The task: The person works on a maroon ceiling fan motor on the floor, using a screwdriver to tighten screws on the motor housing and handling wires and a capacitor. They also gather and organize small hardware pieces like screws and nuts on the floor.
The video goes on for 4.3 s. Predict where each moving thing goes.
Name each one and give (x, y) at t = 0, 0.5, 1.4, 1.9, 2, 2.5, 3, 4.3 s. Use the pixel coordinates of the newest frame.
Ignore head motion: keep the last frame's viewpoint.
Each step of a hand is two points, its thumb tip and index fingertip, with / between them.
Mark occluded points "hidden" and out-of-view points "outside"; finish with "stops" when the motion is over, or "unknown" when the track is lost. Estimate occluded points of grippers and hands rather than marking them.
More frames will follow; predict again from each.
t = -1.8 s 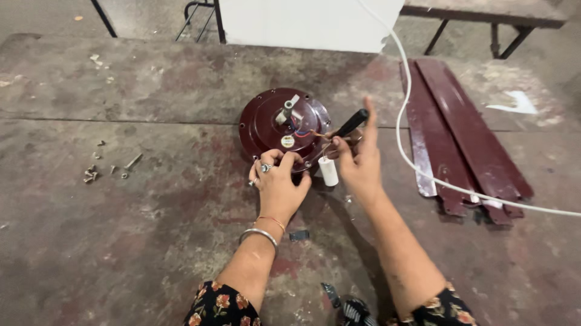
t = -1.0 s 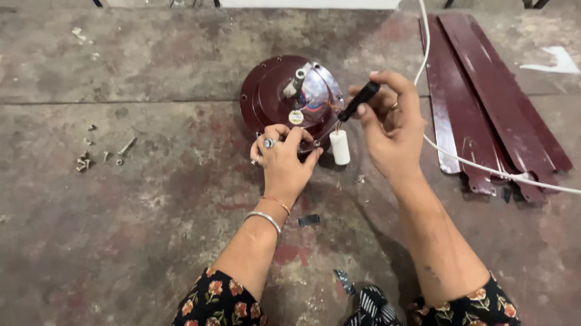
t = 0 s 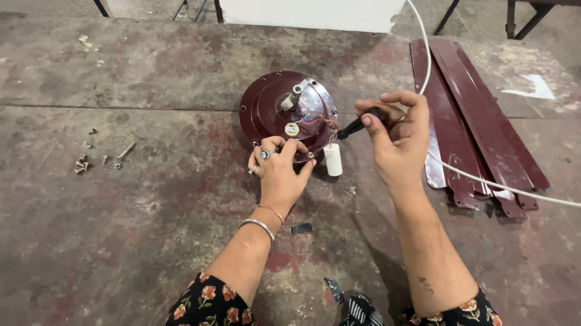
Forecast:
black-handled screwdriver: (347, 131) (344, 133) (344, 133) (345, 131) (344, 133) (345, 136) (347, 133) (324, 134)
left hand: (313, 164)/(303, 153) (313, 165)/(304, 154) (314, 164)/(288, 133) (315, 161)/(290, 135) (314, 161)/(289, 135) (314, 162)/(290, 136) (314, 162)/(290, 135) (318, 144)/(328, 108)
right hand: (368, 119)/(380, 106) (362, 120)/(367, 111) (359, 122)/(369, 108) (361, 121)/(373, 108) (359, 120)/(372, 110) (355, 122)/(367, 115) (363, 116)/(377, 110) (332, 139)/(333, 122)

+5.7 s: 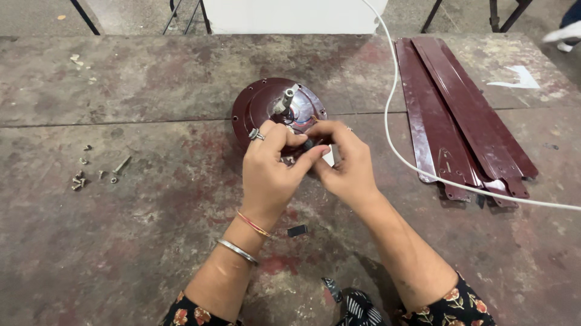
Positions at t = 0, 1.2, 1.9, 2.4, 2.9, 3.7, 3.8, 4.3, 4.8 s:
black-handled screwdriver: (306, 146) (310, 146) (306, 147) (300, 145) (310, 143) (340, 124) (338, 127) (320, 132) (317, 128)
left hand: (322, 147)/(299, 141) (302, 146)/(325, 120) (307, 146)/(325, 121) (318, 147)/(299, 129) (301, 144)/(321, 122) (309, 162)/(273, 128) (299, 167)/(271, 128) (304, 167)/(266, 121) (318, 172)/(275, 130)
right hand: (314, 151)/(315, 130) (315, 145)/(316, 130) (315, 144)/(316, 133) (310, 157)/(309, 137) (321, 140)/(320, 122) (340, 123)/(343, 105) (340, 126)/(346, 109) (329, 130)/(335, 100) (314, 135)/(323, 104)

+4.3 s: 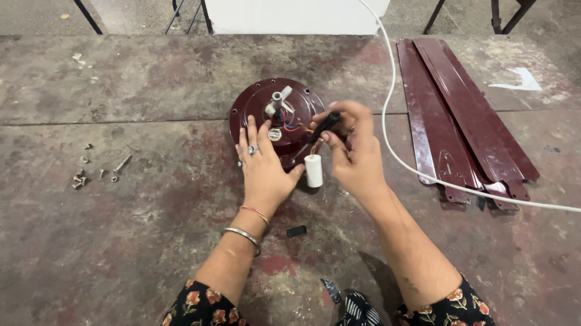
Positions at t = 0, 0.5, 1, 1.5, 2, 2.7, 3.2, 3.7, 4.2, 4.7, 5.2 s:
left hand: (303, 167)/(265, 122) (317, 172)/(274, 130) (305, 169)/(280, 135) (303, 168)/(295, 158) (302, 167)/(284, 144) (301, 167)/(279, 139) (301, 167)/(279, 137) stops
right hand: (328, 131)/(334, 101) (313, 136)/(322, 105) (320, 134)/(325, 120) (321, 131)/(335, 116) (329, 130)/(330, 112) (320, 131)/(327, 117) (330, 125)/(332, 112) (335, 128)/(338, 109) (337, 129)/(344, 119) (339, 125)/(343, 112) (332, 126)/(338, 114)

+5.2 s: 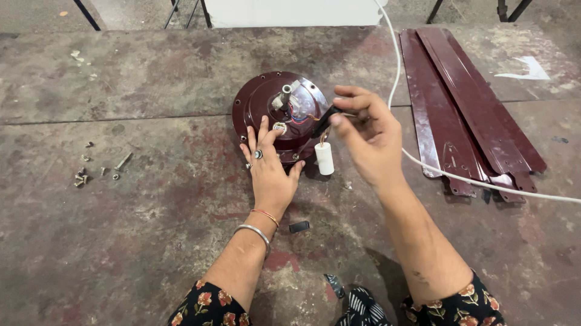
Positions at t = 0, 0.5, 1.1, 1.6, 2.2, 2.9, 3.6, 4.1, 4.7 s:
right hand: (335, 121)/(341, 108) (327, 128)/(336, 108) (342, 119)/(341, 101) (343, 121)/(342, 108) (334, 120)/(339, 110) (347, 121)/(346, 107) (339, 115)/(348, 109) (338, 115)/(341, 104) (350, 119)/(348, 108)

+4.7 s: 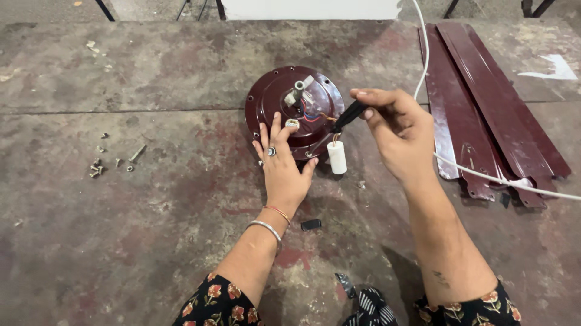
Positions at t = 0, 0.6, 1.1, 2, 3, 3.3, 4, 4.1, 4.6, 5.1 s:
left hand: (316, 160)/(293, 127) (318, 161)/(296, 126) (319, 160)/(297, 126) (317, 161)/(295, 128) (316, 160)/(296, 127) (322, 155)/(301, 128) (322, 153)/(269, 115) stops
right hand: (369, 117)/(366, 105) (354, 119)/(357, 99) (367, 110)/(379, 92) (358, 115)/(370, 102) (347, 117)/(356, 102) (349, 121)/(349, 105) (349, 123)/(347, 105) (355, 121)/(349, 100) (340, 130)/(359, 93) (351, 119)/(350, 100)

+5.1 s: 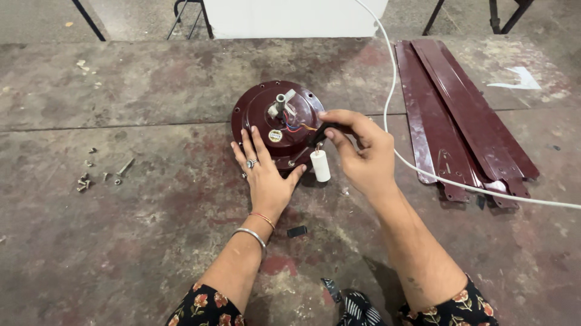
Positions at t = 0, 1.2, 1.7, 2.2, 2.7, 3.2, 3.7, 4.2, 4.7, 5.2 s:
black-handled screwdriver: (317, 137) (288, 151) (280, 150) (282, 144) (294, 139) (331, 144) (326, 141) (309, 136) (313, 130) (314, 130)
left hand: (305, 169)/(251, 128) (286, 155)/(307, 127) (302, 154)/(280, 145) (284, 153)/(279, 108) (298, 158)/(278, 121) (309, 177)/(291, 140) (305, 171)/(287, 136) (304, 174)/(295, 139) (303, 173)/(292, 135) (302, 175)/(254, 149)
right hand: (326, 131)/(324, 113) (342, 192)/(336, 164) unknown

